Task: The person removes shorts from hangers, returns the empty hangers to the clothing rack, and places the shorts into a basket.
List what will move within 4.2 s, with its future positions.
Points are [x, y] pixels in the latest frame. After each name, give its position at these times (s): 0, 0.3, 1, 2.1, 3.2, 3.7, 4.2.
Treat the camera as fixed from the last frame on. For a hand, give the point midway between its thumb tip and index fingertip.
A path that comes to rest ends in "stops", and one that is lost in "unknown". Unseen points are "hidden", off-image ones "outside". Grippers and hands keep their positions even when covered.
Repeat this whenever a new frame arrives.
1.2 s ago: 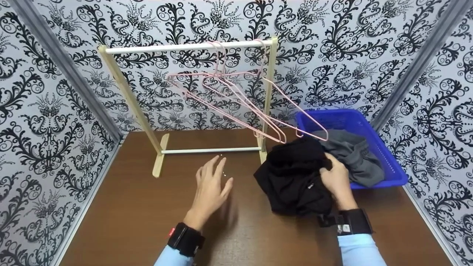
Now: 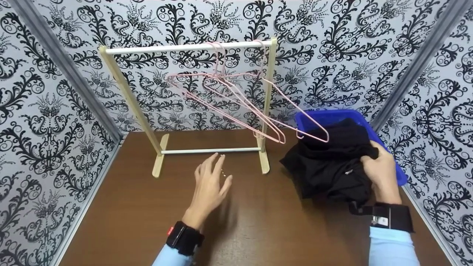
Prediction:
black shorts: [330, 163] [340, 155] [366, 141] [340, 145] [341, 150] stops
left hand: [229, 168] [227, 167] [229, 166] [234, 169] [241, 171] [236, 172] [227, 173]
right hand: [368, 150] [381, 145] [414, 133] [359, 140] [343, 162] [342, 165] [340, 165]

